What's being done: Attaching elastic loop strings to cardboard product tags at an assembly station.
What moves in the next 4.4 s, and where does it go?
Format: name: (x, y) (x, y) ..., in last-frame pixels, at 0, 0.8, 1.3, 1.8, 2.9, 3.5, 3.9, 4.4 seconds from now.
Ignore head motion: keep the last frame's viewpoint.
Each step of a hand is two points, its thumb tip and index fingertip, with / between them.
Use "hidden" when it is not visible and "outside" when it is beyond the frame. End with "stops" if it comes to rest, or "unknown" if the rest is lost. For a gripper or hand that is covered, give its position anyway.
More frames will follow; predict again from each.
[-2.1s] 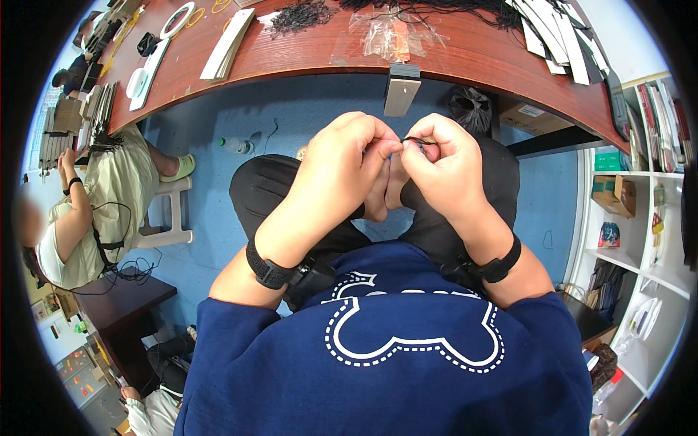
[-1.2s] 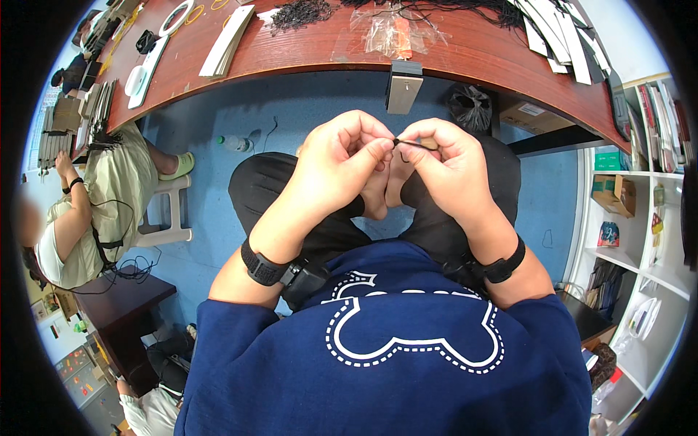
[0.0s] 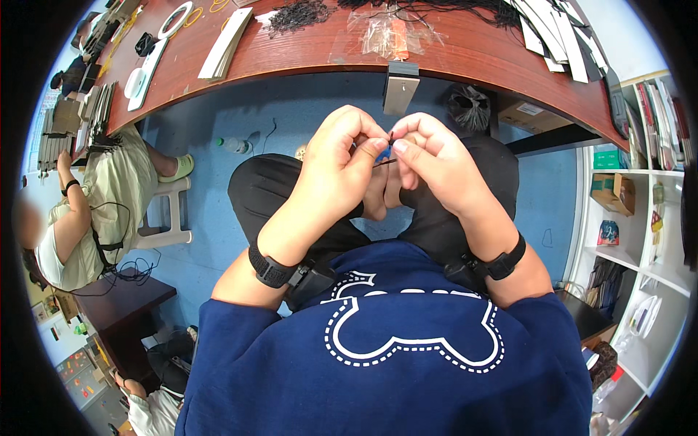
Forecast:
white and black cardboard tag: (400, 96) (400, 96) (400, 96) (400, 96) (398, 98) (401, 115) (407, 119) (391, 111)
black elastic loop string: (385, 161) (398, 165) (400, 132) (395, 135) (405, 105) (410, 114) (411, 123) (413, 136)
left hand: (377, 139)/(373, 141) (365, 134)/(368, 134) (369, 139)/(368, 138) (384, 155)/(380, 155) (389, 125)/(391, 83) (397, 119)/(399, 107) (404, 102)/(400, 106) (397, 130)/(404, 134)
right hand: (397, 146)/(394, 142) (396, 142)/(395, 143) (438, 125)/(424, 131) (406, 105)/(401, 100) (407, 117)/(415, 87) (415, 116)/(413, 125) (415, 115)/(421, 127) (412, 148)/(422, 153)

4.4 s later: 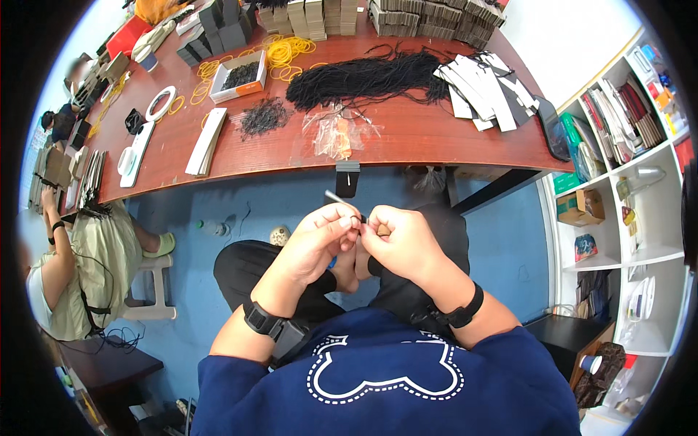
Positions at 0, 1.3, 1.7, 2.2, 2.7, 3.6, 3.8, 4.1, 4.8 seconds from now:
white and black cardboard tag: (342, 203) hidden (478, 72) hidden hidden hidden hidden hidden hidden
white and black cardboard tag: hidden hidden (214, 129) (347, 203) (354, 191) (350, 188) stops
black elastic loop string: hidden hidden hidden hidden hidden (394, 140) (385, 139) (376, 161) (356, 214)
left hand: (348, 218)/(354, 220) (280, 176)/(281, 169) (209, 146)/(196, 129) (335, 207)/(331, 208) (348, 198)/(344, 198) (387, 141)/(396, 150) (339, 98)/(350, 106) (291, 110)/(301, 111) (351, 224)/(356, 222)
right hand: (364, 229)/(374, 232) (388, 180)/(404, 166) (480, 75)/(489, 51) (373, 195)/(370, 185) (373, 170)/(375, 170) (400, 181)/(407, 178) (428, 180)/(430, 180) (517, 173)/(512, 177) (362, 221)/(368, 210)

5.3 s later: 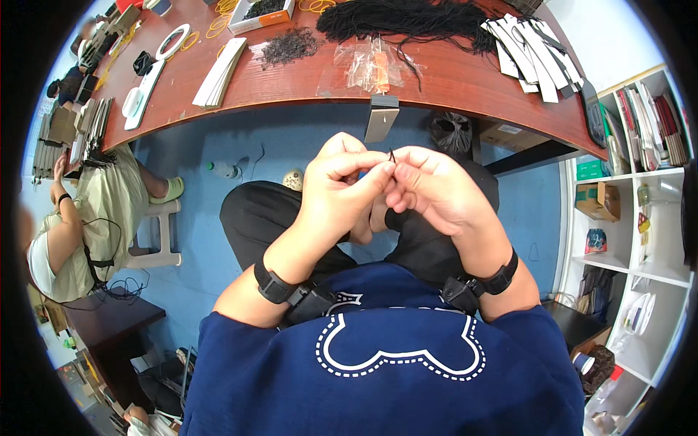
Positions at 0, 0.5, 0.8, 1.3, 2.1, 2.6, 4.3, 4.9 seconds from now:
black elastic loop string: (392, 158) (376, 171) (380, 167) (388, 157) (383, 166) (388, 177) (378, 177) (383, 173)
small black cord fastener: hidden hidden hidden hidden hidden (384, 170) (379, 153) (381, 156)
left hand: (384, 167)/(387, 163) (259, 65)/(254, 60) (264, 61)/(260, 58) (338, 124)/(338, 123) (381, 168)/(359, 161) (378, 175)/(375, 172) (372, 161)/(368, 157) (375, 164)/(376, 158)
right hand: (397, 164)/(385, 163) (386, 177)/(380, 182) (389, 174)/(381, 179) (395, 165)/(388, 169) (389, 170)/(384, 169) (399, 170)/(399, 170) (400, 160)/(393, 163) (393, 162)/(389, 162)

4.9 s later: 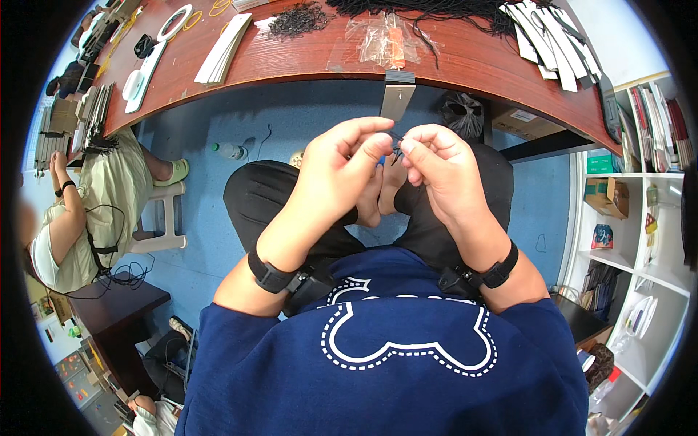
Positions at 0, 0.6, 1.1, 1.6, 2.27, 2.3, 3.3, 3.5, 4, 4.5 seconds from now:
black elastic loop string: (396, 153) (387, 136) (391, 172) (378, 176) (382, 157) (382, 157) (401, 152) (402, 152) (394, 148) (402, 154)
small black cord fastener: (394, 134) hidden hidden hidden (380, 155) (380, 155) (386, 154) (385, 153) (385, 147) (386, 155)
left hand: (388, 143)/(389, 137) (389, 143)/(394, 138) (386, 163)/(386, 163) (382, 178)/(380, 184) (378, 163)/(379, 164) (378, 163)/(380, 163) (380, 159)/(375, 156) (378, 157)/(373, 154) (375, 154)/(373, 146) (376, 160)/(375, 154)
right hand: (407, 141)/(402, 141) (396, 148)/(391, 145) (397, 157)/(400, 150) (391, 175)/(386, 169) (397, 164)/(398, 159) (397, 165)/(398, 160) (395, 158)/(396, 159) (394, 159)/(395, 159) (404, 157)/(389, 153) (394, 163)/(391, 150)

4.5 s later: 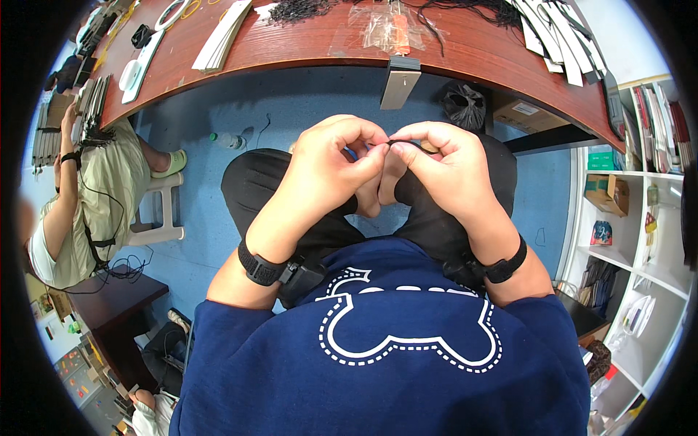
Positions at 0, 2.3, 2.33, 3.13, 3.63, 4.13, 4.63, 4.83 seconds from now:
black elastic loop string: (406, 142) (393, 164) (394, 164) (388, 150) (384, 148) (394, 146) (399, 130) (401, 131)
left hand: (378, 148)/(378, 142) (388, 146)/(386, 133) (388, 146)/(386, 132) (371, 141)/(380, 134) (373, 143)/(381, 128) (380, 152)/(391, 136) (389, 141)/(393, 143) (394, 146)/(397, 150)
right hand: (397, 151)/(395, 138) (396, 144)/(393, 145) (396, 144)/(393, 144) (393, 155)/(392, 155) (389, 151)/(386, 144) (392, 146)/(389, 147) (420, 105)/(407, 107) (416, 98)/(404, 98)

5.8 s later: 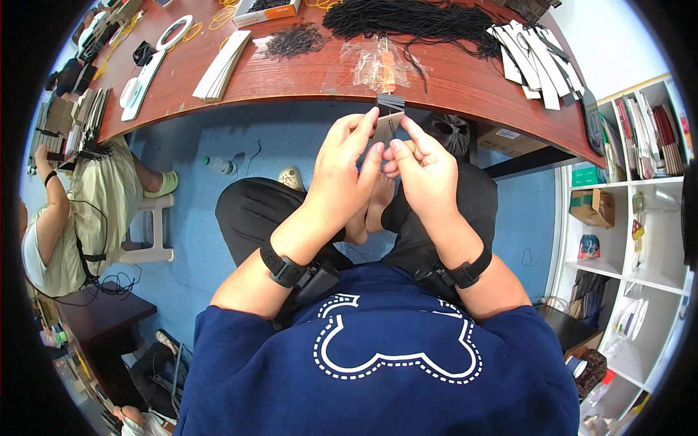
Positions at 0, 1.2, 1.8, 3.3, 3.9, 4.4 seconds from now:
white and black cardboard tag: (386, 130) (388, 135) (392, 149) hidden (377, 214) (384, 174)
black elastic loop string: (392, 129) (393, 133) hidden hidden (381, 184) (328, 134)
left hand: (375, 148)/(378, 108) (384, 133)/(382, 117) (387, 128)/(388, 127) (377, 205)/(378, 199) (369, 182)/(368, 183) (294, 116)/(305, 120)
right hand: (393, 144)/(399, 118) (397, 142)/(396, 131) (400, 141)/(403, 160) (376, 203)/(367, 183) (380, 171)/(372, 193) (394, 200)/(398, 190)

